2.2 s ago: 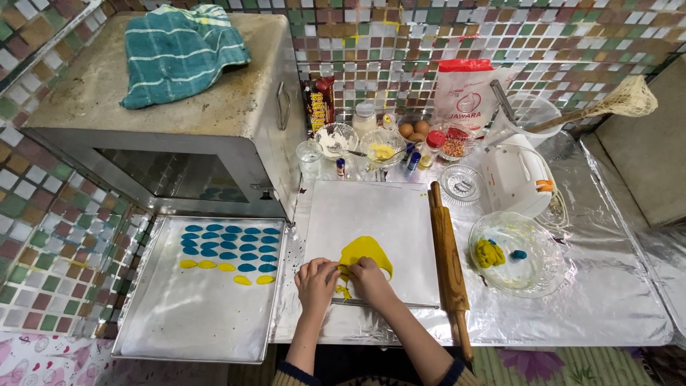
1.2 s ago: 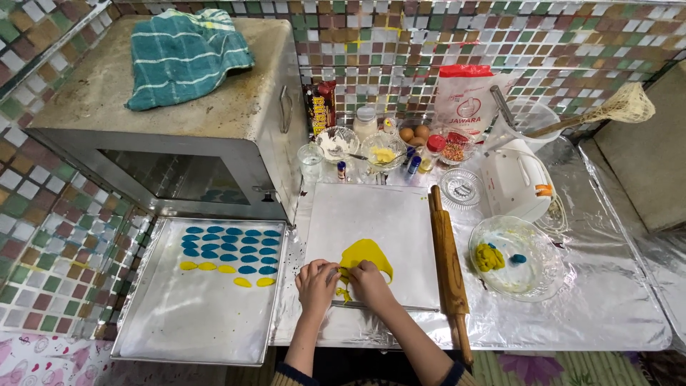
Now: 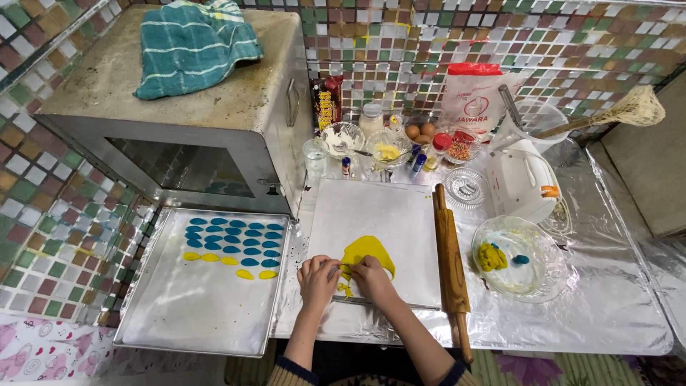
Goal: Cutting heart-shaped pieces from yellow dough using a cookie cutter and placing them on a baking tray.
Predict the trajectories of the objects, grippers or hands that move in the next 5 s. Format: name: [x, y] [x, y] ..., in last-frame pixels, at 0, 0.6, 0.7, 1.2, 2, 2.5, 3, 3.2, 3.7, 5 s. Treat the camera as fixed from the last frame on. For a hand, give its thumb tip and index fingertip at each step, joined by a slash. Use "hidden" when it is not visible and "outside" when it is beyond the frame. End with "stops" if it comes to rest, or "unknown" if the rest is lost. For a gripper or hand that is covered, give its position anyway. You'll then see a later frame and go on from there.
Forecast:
small metal cookie cutter: [346, 269] [346, 269] [346, 269] [347, 270] [346, 270] [347, 271] [347, 270] [347, 270] [400, 253] [416, 262]
right hand: [353, 273]/[353, 270] [351, 274]/[352, 270] [351, 275]/[352, 270] [352, 275]/[352, 271] [352, 275]/[352, 272] [351, 274]/[351, 270] [350, 277]/[353, 267] [346, 274]/[353, 272] [400, 261]/[404, 249] [362, 281]/[361, 269]

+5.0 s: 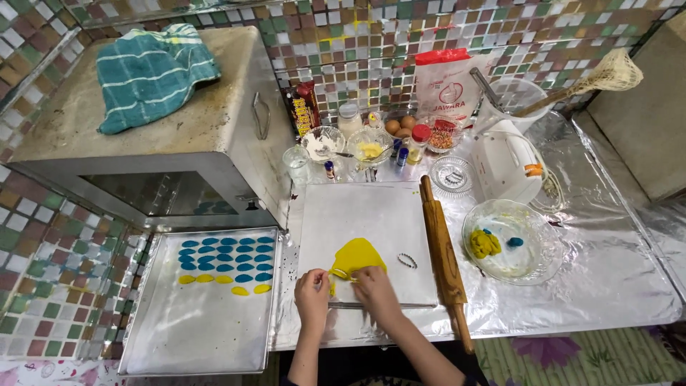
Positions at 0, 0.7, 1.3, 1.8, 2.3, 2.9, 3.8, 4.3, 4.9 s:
small metal cookie cutter: [407, 261] [407, 261] [407, 261] [407, 261] [407, 261] [407, 261] [407, 261] [406, 259] [360, 268]
cut yellow dough piece: [341, 274] [340, 268] [346, 278] [348, 281] [290, 289] [216, 292] stops
left hand: [325, 276]/[325, 275] [324, 279]/[326, 283] [338, 277]/[340, 271] [343, 280]/[344, 274] [292, 292]/[290, 289] [215, 294]/[210, 295] [216, 292]/[202, 284] [319, 284]/[317, 273] [337, 280]/[339, 271]
right hand: [353, 285]/[351, 273] [346, 274]/[348, 267] [356, 282]/[356, 273] [354, 284]/[352, 280] [362, 281]/[359, 277] [370, 279]/[365, 276] [379, 275]/[374, 270] [411, 266]/[411, 257] [364, 271]/[363, 267]

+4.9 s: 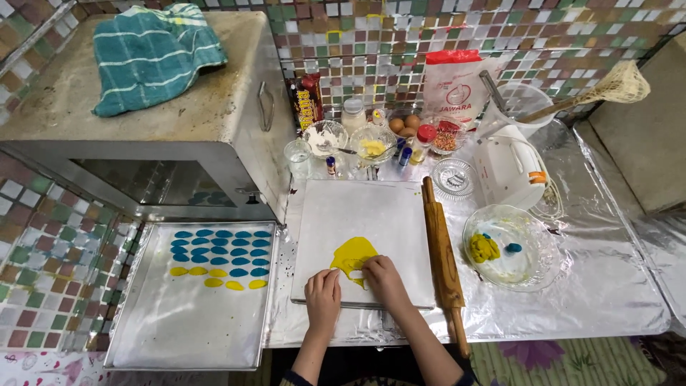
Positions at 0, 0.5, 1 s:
small metal cookie cutter: [359, 267] [343, 263] [340, 263]
right hand: [364, 271]/[363, 266] [350, 267]/[352, 264] [344, 269]/[347, 265]

